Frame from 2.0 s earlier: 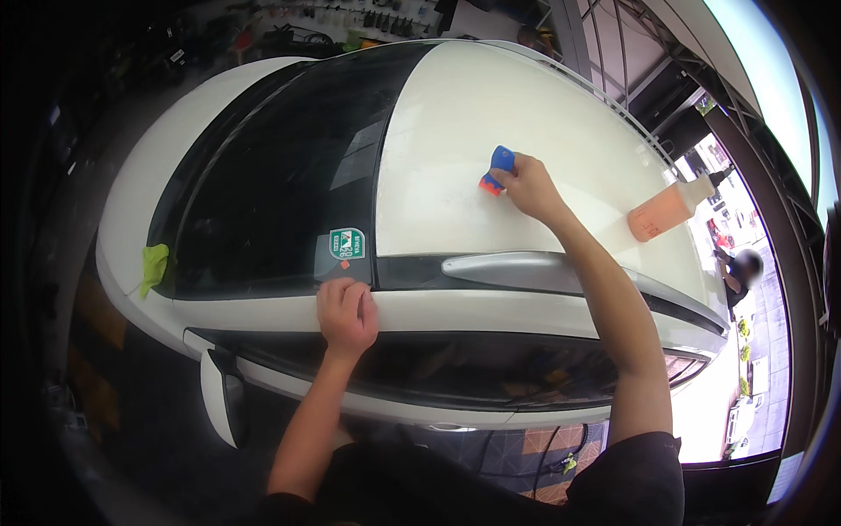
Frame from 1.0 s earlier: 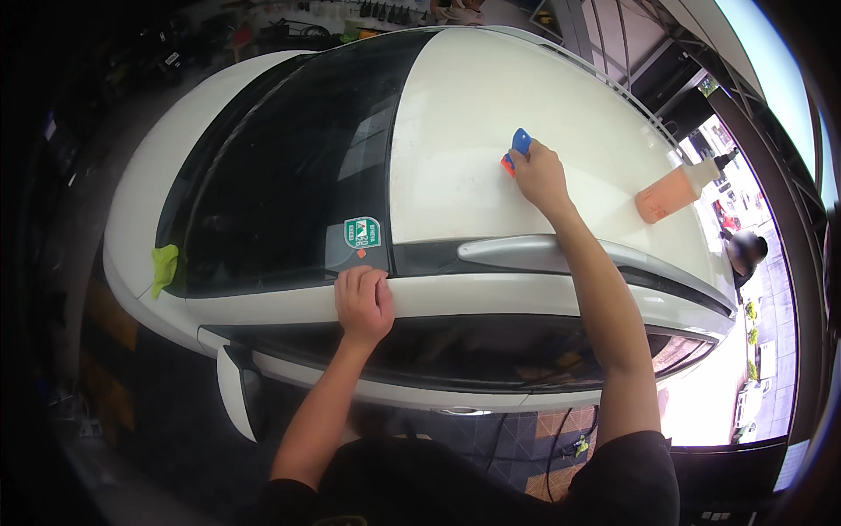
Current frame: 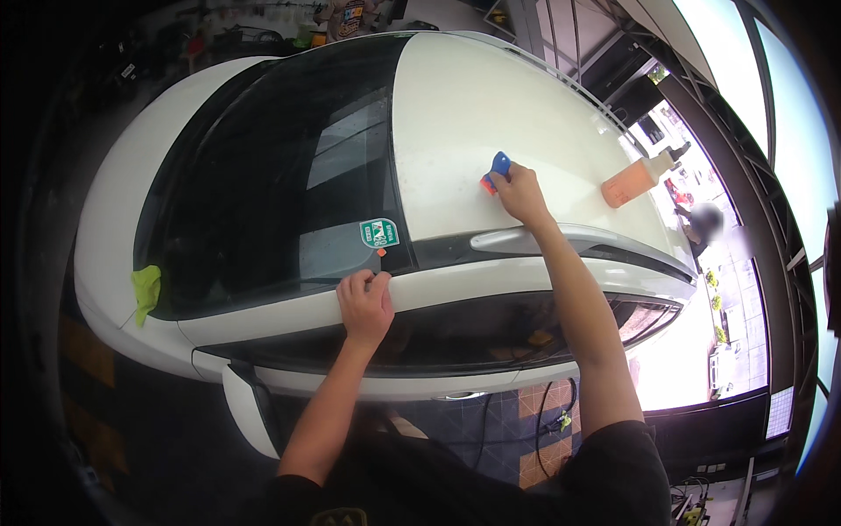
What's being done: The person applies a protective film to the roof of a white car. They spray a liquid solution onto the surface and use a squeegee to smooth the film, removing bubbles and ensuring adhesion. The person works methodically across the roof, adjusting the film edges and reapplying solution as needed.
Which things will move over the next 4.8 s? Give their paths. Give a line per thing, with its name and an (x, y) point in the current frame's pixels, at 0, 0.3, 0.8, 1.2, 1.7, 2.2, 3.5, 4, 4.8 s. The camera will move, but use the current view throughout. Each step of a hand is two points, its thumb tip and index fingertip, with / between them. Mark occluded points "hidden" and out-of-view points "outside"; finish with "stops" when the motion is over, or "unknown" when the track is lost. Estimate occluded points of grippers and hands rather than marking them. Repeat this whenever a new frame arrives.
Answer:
blue squeegee with orange blade: (497, 172) (495, 182) (483, 168) (434, 213) (443, 213) (509, 198) (464, 212) (472, 200) (434, 207)
left hand: (385, 284)/(385, 276) (374, 285)/(373, 278) (369, 290)/(369, 282) (365, 290)/(366, 283) (370, 288)/(369, 280) (372, 286)/(371, 279) (381, 284)/(377, 276) stops
right hand: (492, 177)/(497, 184) (495, 184)/(502, 192) (474, 183)/(477, 183) (447, 204)/(450, 202) (449, 211)/(452, 208) (497, 205)/(506, 208) (459, 211)/(477, 218) (461, 205)/(470, 209) (432, 211)/(445, 211)

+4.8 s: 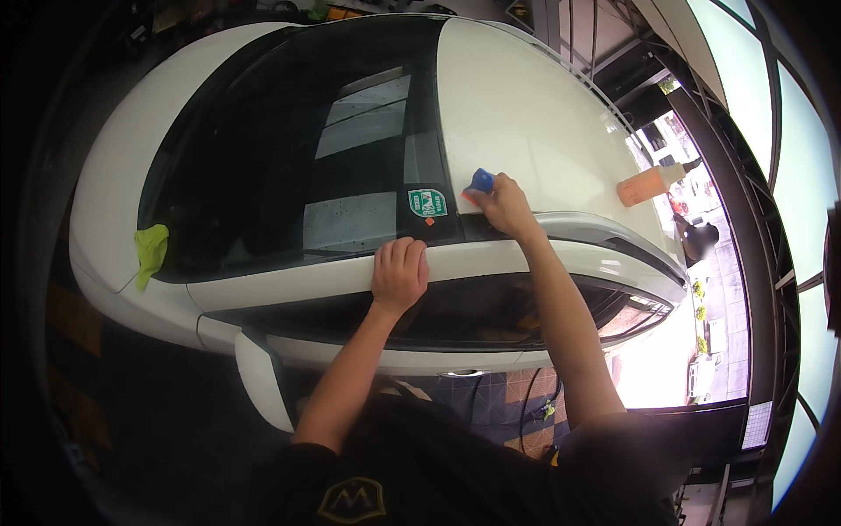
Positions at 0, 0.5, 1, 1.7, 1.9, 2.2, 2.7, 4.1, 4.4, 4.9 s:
blue squeegee with orange blade: (480, 185) (512, 192) (507, 187) stops
left hand: (424, 255)/(422, 246) (427, 247)/(426, 238) (446, 219)/(452, 214) (443, 219)/(452, 216) (443, 220)/(451, 216) (442, 220)/(448, 218) (449, 214)/(450, 210) (441, 226)/(450, 217) (439, 219)/(442, 214) (449, 214)/(445, 213)
right hand: (478, 189)/(488, 191) (507, 186)/(511, 192) (499, 183)/(503, 190) (497, 186)/(500, 190) (497, 183)/(502, 193) (493, 183)/(499, 194) stops

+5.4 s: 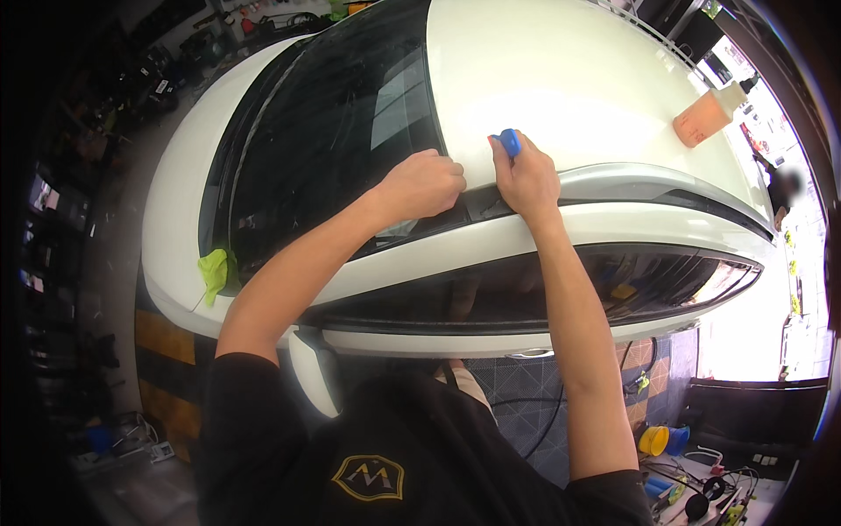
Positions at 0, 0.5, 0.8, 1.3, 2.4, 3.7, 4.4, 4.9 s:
blue squeegee with orange blade: (509, 142) (509, 143) (508, 143) (511, 143) (497, 60) (549, 88) (518, 70) (515, 107)
left hand: (451, 193)/(447, 193) (448, 196)/(453, 191) (447, 202)/(453, 197) (441, 202)/(438, 200) (401, 257)/(395, 254) (392, 256)/(390, 254) (390, 261)/(388, 257) (390, 263)/(387, 260)
right hand: (495, 141)/(503, 147) (497, 143)/(503, 147) (496, 143)/(503, 149) (497, 143)/(503, 149) (491, 69)/(494, 69) (541, 100)/(548, 96) (512, 79)/(509, 71) (512, 119)/(505, 107)

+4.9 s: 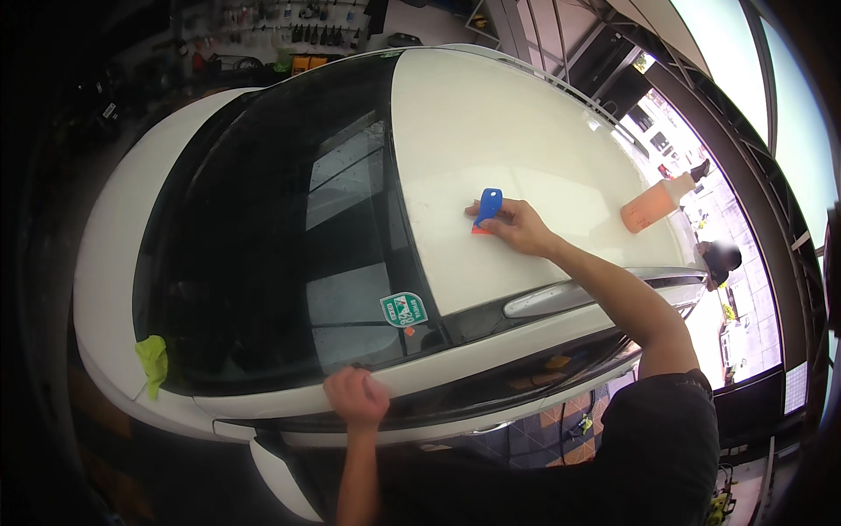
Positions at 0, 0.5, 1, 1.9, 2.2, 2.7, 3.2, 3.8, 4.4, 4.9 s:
blue squeegee with orange blade: (488, 210) (513, 218) (548, 155) (464, 230) (455, 212) (471, 167) (494, 140) (517, 141) (445, 175) (478, 148)
right hand: (484, 224)/(476, 210) (510, 231)/(497, 216) (539, 163)/(538, 158) (460, 242)/(453, 223) (450, 226)/(448, 204) (466, 179)/(462, 170) (485, 151)/(487, 151) (510, 153)/(511, 154) (448, 176)/(443, 170) (464, 168)/(462, 160)

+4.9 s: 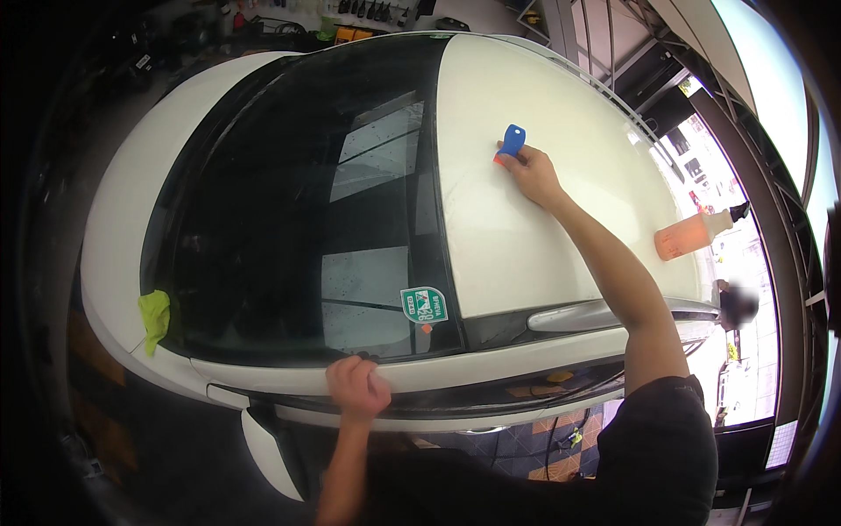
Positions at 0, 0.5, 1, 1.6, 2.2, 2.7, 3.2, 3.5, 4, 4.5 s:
blue squeegee with orange blade: (510, 145) (450, 214) (469, 191) (513, 140) (462, 209) (485, 134) (508, 132) (513, 126) (503, 115) (524, 102)
right hand: (493, 163)/(491, 155) (447, 230)/(438, 211) (463, 205)/(458, 188) (503, 152)/(506, 154) (457, 226)/(445, 214) (479, 150)/(484, 144) (498, 136)/(493, 141) (498, 129)/(503, 128) (495, 117)/(495, 122) (519, 105)/(522, 108)

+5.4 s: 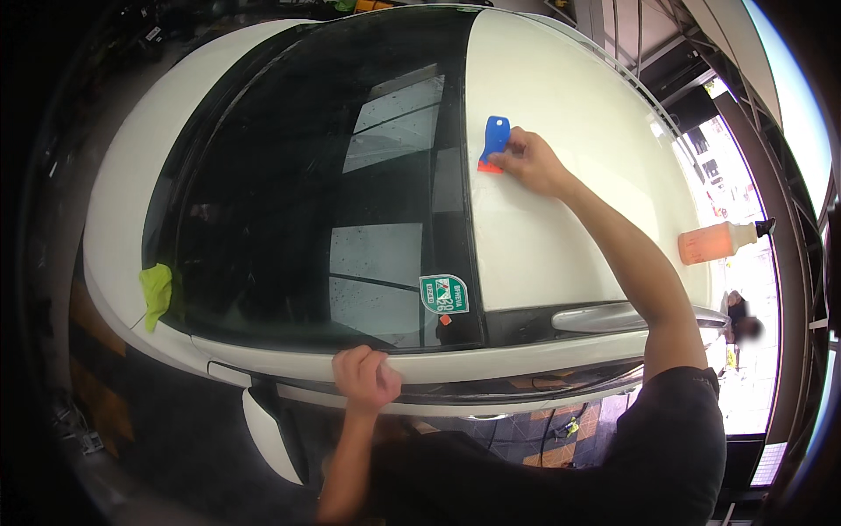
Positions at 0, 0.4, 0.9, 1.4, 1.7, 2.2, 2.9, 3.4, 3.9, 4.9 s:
blue squeegee with orange blade: (494, 143) (521, 114) (501, 164) (544, 113) (509, 100) (482, 119) (477, 164) (471, 170) (484, 158) (488, 195)
right hand: (492, 159)/(491, 149) (515, 124)/(515, 125) (502, 173)/(503, 168) (532, 125)/(534, 125) (503, 110)/(507, 111) (479, 130)/(481, 128) (478, 174)/(475, 167) (475, 188)/(474, 181) (481, 181)/(483, 176) (490, 199)/(489, 193)

